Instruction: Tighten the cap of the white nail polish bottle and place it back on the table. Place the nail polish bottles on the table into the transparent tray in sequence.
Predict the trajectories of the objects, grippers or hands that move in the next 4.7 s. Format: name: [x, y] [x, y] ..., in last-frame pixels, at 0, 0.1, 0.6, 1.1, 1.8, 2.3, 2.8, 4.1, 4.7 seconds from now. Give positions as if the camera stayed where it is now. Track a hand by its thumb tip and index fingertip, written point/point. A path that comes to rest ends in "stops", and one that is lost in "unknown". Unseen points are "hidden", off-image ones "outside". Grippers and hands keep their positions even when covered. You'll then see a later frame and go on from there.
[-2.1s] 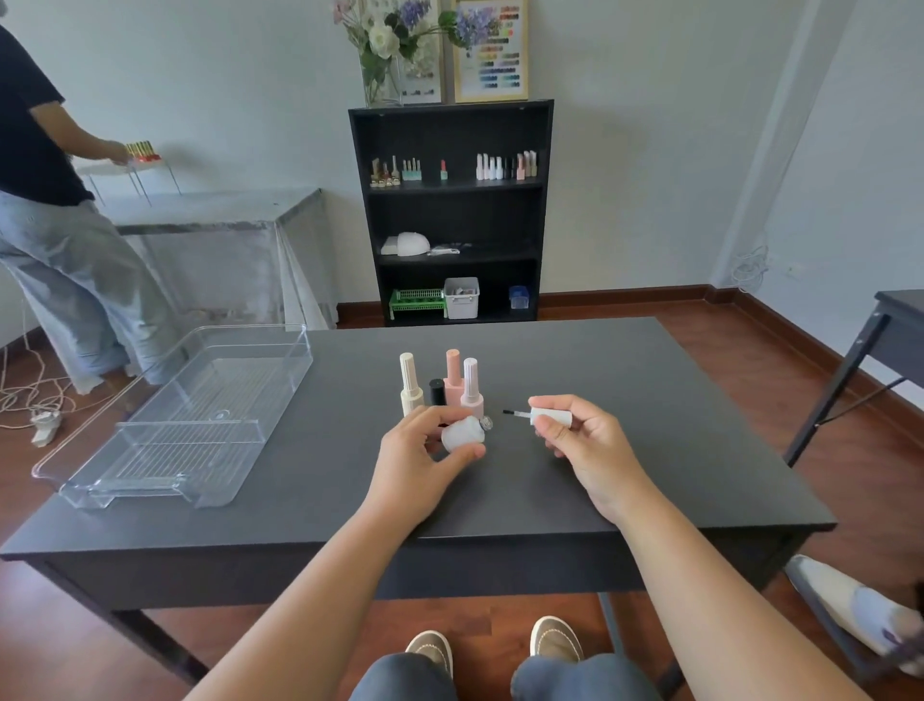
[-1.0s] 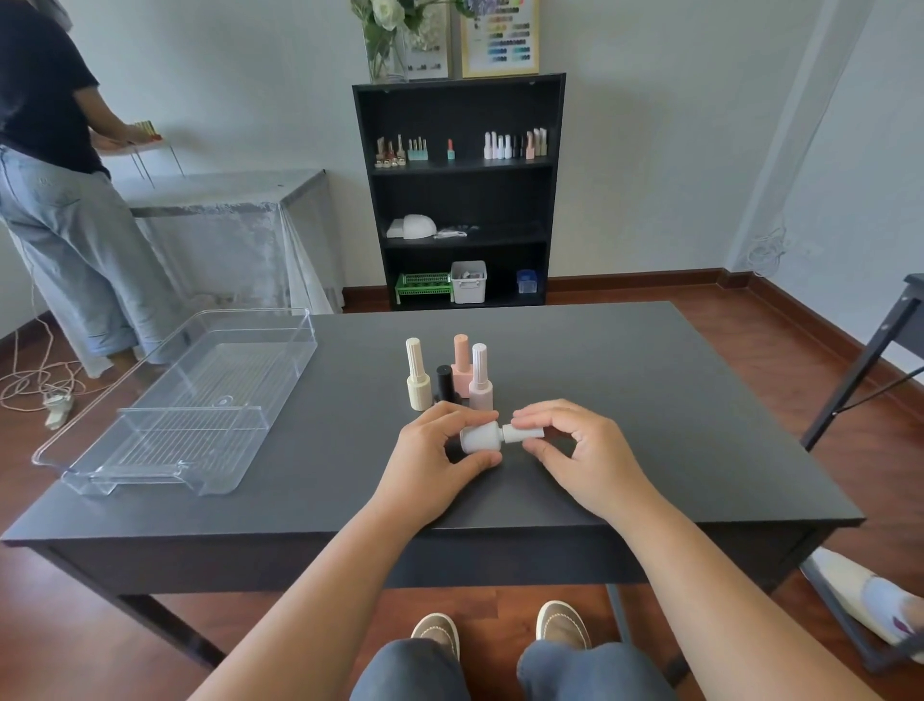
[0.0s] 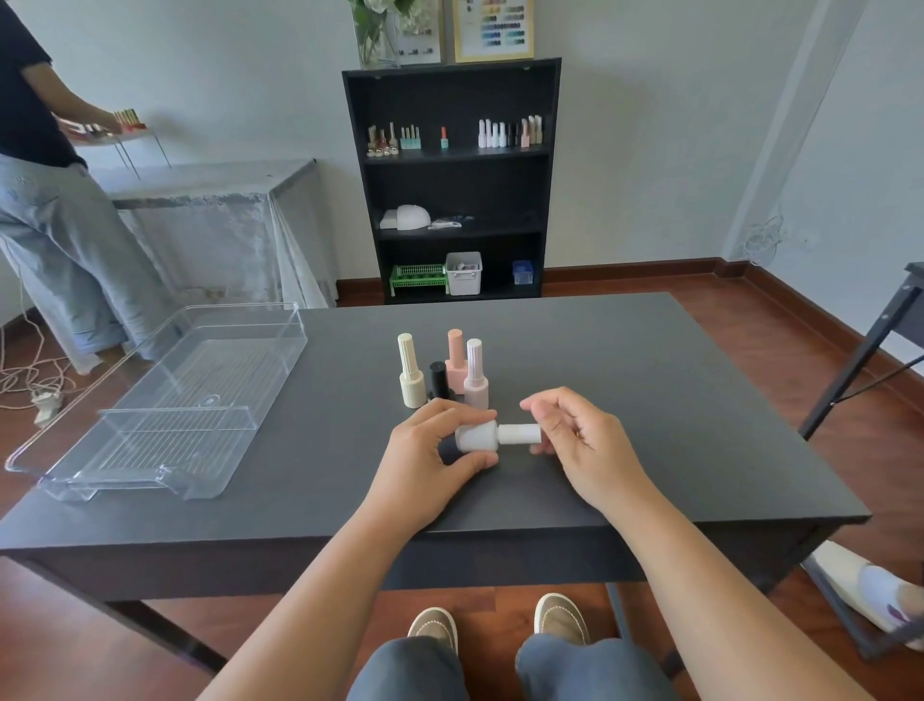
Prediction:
white nail polish brush cap: [520, 434] [513, 431] [518, 433] [521, 443] [508, 416] [499, 398] [489, 397] stops
cream nail polish bottle: [411, 376] [411, 376] [411, 376] [411, 376] [411, 376] [411, 376] [411, 376] [179, 313] [187, 324]
pale lilac-pink nail polish bottle: [475, 379] [475, 379] [475, 379] [475, 379] [475, 379] [475, 379] [475, 379] [220, 309] [205, 322]
left hand: [492, 455]/[492, 413] [491, 453]/[491, 413] [492, 455]/[492, 413] [497, 461]/[497, 421] [489, 451]/[478, 422] [422, 387]/[413, 382] [413, 344]/[416, 324] [172, 289]/[188, 281] [174, 297]/[182, 288]
right hand: [534, 405]/[521, 410] [521, 420]/[517, 404] [529, 410]/[517, 409] [528, 413]/[513, 420] [500, 418]/[499, 403] [484, 398]/[485, 395] [481, 331]/[479, 323] [232, 275]/[222, 273] [206, 290]/[190, 288]

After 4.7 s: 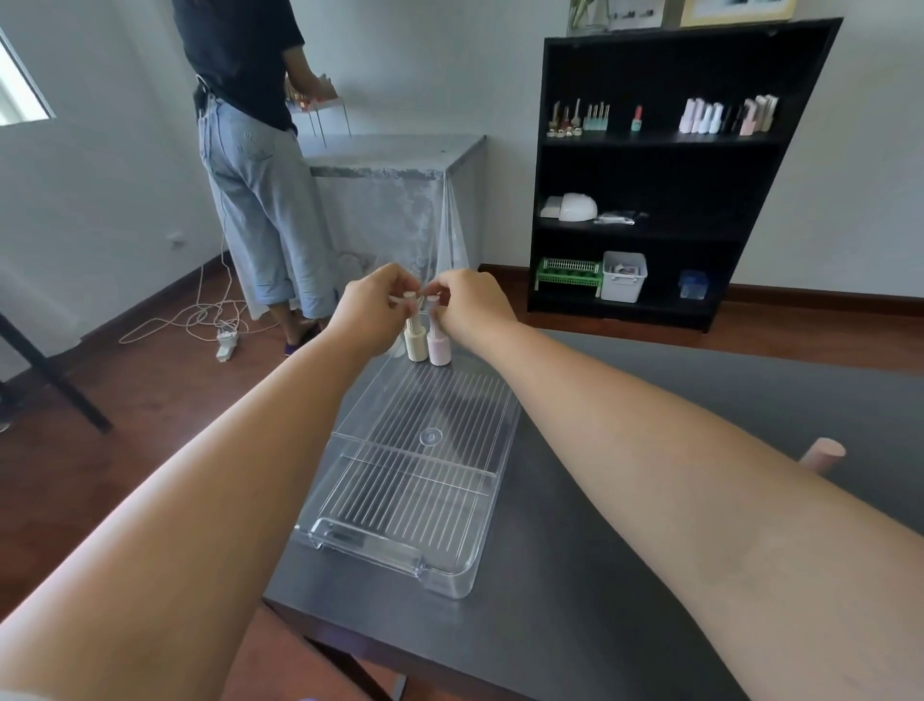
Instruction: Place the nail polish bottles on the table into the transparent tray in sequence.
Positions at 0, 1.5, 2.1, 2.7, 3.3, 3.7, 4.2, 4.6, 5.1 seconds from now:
white nail polish bottle: [906, 636] [906, 636] [907, 633] [743, 462] [506, 353] [490, 360] stops
white nail polish brush cap: outside outside outside [780, 419] [521, 323] [493, 331] [483, 326] stops
black nail polish bottle: [830, 559] [830, 559] [810, 569] [604, 395] [461, 341] stops
square peach-pink nail polish bottle: [820, 458] [820, 458] [820, 458] [820, 458] [820, 458] [820, 458] [820, 458] [820, 458] [799, 493]
left hand: [405, 302]/[413, 291] [763, 475]/[766, 443] [805, 536]/[827, 510] [595, 356]/[603, 332] [450, 319]/[465, 301] [444, 327]/[462, 310] [439, 324]/[458, 300] [446, 352]/[455, 324] [449, 464]/[450, 434]
right hand: [441, 300]/[422, 293] [904, 519]/[889, 508] [909, 613]/[923, 589] [771, 437]/[750, 391] [519, 330]/[512, 312] [501, 330]/[483, 316] [488, 318]/[474, 306] [556, 322]/[541, 295] [806, 477]/[781, 446]

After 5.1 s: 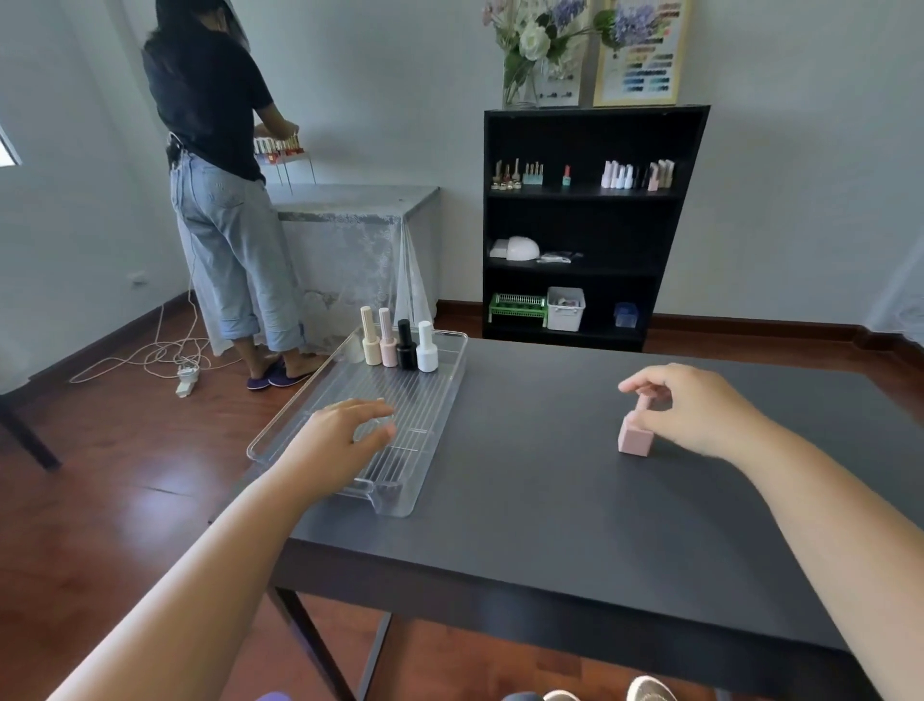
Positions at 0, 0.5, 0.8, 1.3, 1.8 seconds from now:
square peach-pink nail polish bottle: [637, 431] [540, 362] [444, 341] [449, 357] [445, 354]
left hand: [394, 424]/[396, 406] [397, 431]/[403, 410] [402, 436]/[407, 407] stops
right hand: [632, 414]/[616, 394] [555, 340]/[539, 322] [457, 315]/[444, 302] [456, 333]/[440, 324] [450, 330]/[437, 318]

